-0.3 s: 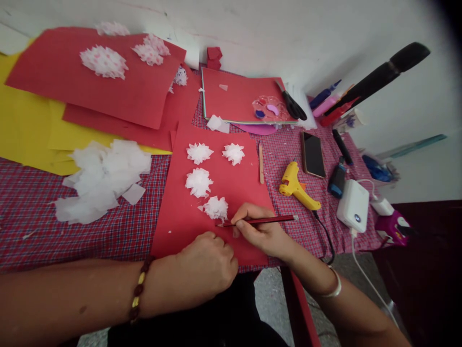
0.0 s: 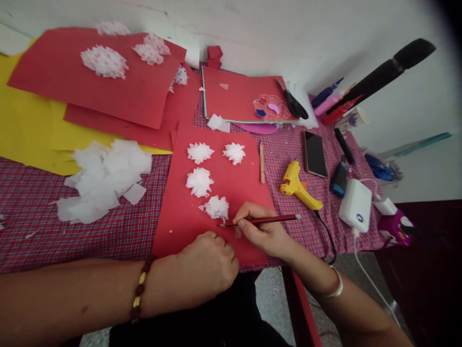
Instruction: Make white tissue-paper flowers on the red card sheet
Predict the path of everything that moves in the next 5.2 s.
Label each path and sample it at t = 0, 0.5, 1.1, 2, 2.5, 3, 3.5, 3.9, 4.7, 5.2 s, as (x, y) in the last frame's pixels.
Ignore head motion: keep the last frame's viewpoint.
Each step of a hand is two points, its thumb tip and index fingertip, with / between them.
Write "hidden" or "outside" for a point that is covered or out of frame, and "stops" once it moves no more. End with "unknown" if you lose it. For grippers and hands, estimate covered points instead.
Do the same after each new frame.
red and black pencil: (260, 221) (271, 218) (269, 218) (277, 215) (279, 216) (278, 216) (284, 211) (275, 223) (281, 211) (273, 223)
right hand: (238, 222)/(238, 228) (251, 219)/(248, 226) (248, 219)/(245, 225) (254, 216)/(252, 224) (259, 220)/(259, 229) (257, 221)/(257, 231) (264, 215)/(264, 225) (256, 231)/(258, 240) (264, 219)/(266, 227) (255, 233)/(258, 242)

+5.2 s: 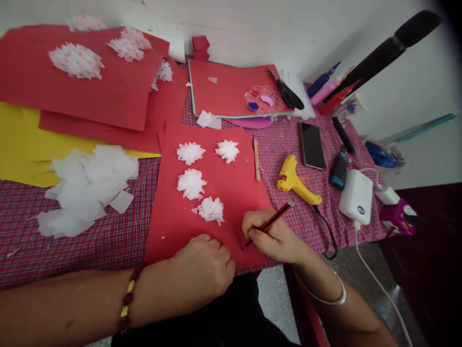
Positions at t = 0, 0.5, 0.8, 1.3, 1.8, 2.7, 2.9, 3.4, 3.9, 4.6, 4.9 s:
red and black pencil: (269, 224) (271, 219) (274, 210) (278, 193) (259, 164) (237, 170) (237, 171) (238, 172) (239, 172) (244, 176) (242, 178)
right hand: (250, 235)/(253, 244) (254, 229)/(257, 237) (257, 218)/(256, 226) (256, 194)/(247, 210) (237, 163)/(235, 181) (216, 170)/(220, 180) (216, 172)/(220, 180) (219, 172)/(221, 182) (220, 171)/(221, 182) (223, 183)/(222, 185) (225, 186)/(223, 188)

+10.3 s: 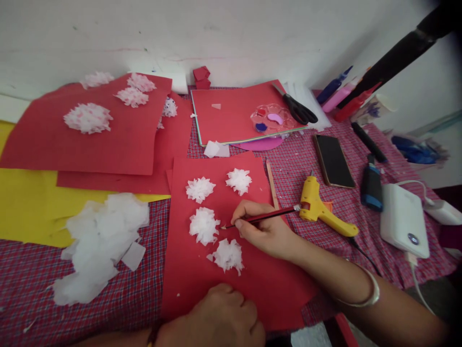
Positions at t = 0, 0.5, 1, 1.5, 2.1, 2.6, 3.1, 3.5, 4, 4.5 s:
red and black pencil: (260, 217) (262, 217) (261, 217) (262, 217) (262, 217) (267, 211) (265, 214) (263, 226) (259, 253) (273, 218)
left hand: (252, 337)/(246, 339) (252, 335)/(244, 340) (252, 338)/(245, 343) (253, 339)/(245, 344) (251, 337)/(245, 342) (251, 342)/(244, 345) (253, 337)/(247, 339) (253, 338)/(248, 340) outside (221, 320)/(222, 303)
right hand: (239, 224)/(239, 229) (239, 223)/(239, 230) (239, 223)/(239, 230) (240, 222)/(239, 229) (239, 222)/(239, 229) (243, 215)/(245, 223) (243, 220)/(256, 236) (240, 234)/(250, 249) (238, 274)/(247, 277) (262, 213)/(259, 223)

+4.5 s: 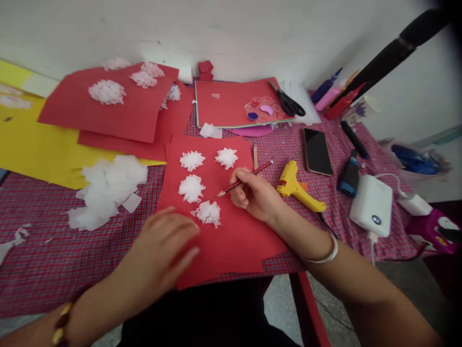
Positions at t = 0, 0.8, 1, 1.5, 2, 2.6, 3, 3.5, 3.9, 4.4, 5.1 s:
red and black pencil: (245, 178) (250, 180) (252, 178) (261, 172) (317, 151) (305, 158) (259, 195) (249, 184) (221, 184) (234, 204) (235, 192)
red card sheet with four white tissue flowers: (209, 200) (209, 200) (208, 199) (211, 193) (163, 152) (187, 177) (204, 195) (203, 193) (208, 203) (210, 206) (212, 205)
left hand: (193, 251)/(197, 241) (172, 179)/(163, 163) (181, 169)/(176, 156) (179, 169)/(180, 161) (82, 140)/(86, 128) (133, 156)/(134, 144) (172, 168)/(173, 166) (171, 169)/(175, 167) (178, 171)/(180, 173) (176, 173)/(166, 183) (181, 177)/(183, 167)
right hand: (236, 173)/(233, 183) (238, 175)/(233, 184) (241, 171)/(236, 180) (248, 167)/(242, 176) (308, 136)/(293, 149) (296, 145)/(280, 157) (242, 188)/(239, 204) (233, 180)/(232, 194) (199, 193)/(206, 198) (213, 213)/(215, 214) (219, 198)/(218, 202)

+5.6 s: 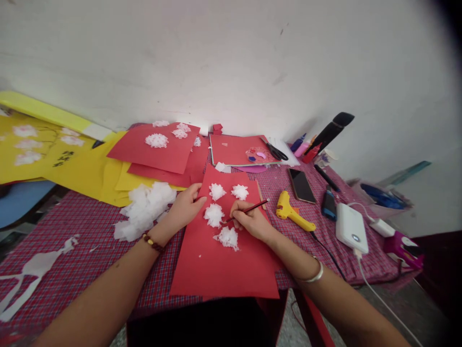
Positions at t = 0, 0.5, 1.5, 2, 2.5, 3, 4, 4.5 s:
red card sheet with four white tissue flowers: (227, 226) (226, 226) (226, 226) (227, 226) (227, 226) (227, 226) (234, 242) (234, 242)
left hand: (207, 199)/(209, 190) (206, 199)/(207, 197) (204, 199)/(202, 201) (205, 199)/(205, 199) (204, 199)/(203, 201) (206, 200)/(206, 199) (208, 209)/(198, 214) (207, 209)/(198, 213)

